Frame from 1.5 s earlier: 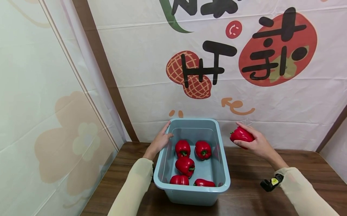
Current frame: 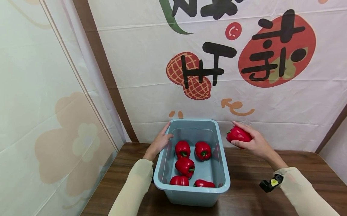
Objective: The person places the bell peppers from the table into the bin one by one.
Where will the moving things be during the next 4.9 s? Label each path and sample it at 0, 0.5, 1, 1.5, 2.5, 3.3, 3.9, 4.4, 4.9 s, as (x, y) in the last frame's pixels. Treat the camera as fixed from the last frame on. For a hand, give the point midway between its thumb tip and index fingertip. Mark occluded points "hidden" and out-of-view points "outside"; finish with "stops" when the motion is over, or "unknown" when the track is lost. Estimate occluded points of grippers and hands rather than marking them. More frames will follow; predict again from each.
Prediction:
red bell pepper: (239, 136) (237, 135) (236, 136) (234, 136) (228, 136) (224, 137) (220, 138) (214, 140) (210, 143)
right hand: (226, 132) (225, 132) (223, 132) (221, 132) (215, 133) (211, 134) (206, 135) (200, 137) (195, 141)

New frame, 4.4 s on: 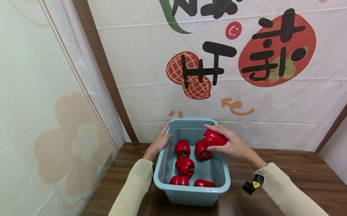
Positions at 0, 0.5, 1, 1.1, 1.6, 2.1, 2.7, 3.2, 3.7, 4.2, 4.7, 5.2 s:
red bell pepper: (214, 140) (210, 143) (205, 147) (204, 148) (202, 151) (202, 155) (201, 158) (201, 159) (200, 160) (201, 161) (202, 166) (203, 162)
right hand: (200, 137) (195, 141) (190, 146) (189, 147) (187, 150) (186, 154) (186, 156) (185, 158) (185, 159) (185, 159) (185, 155) (187, 151)

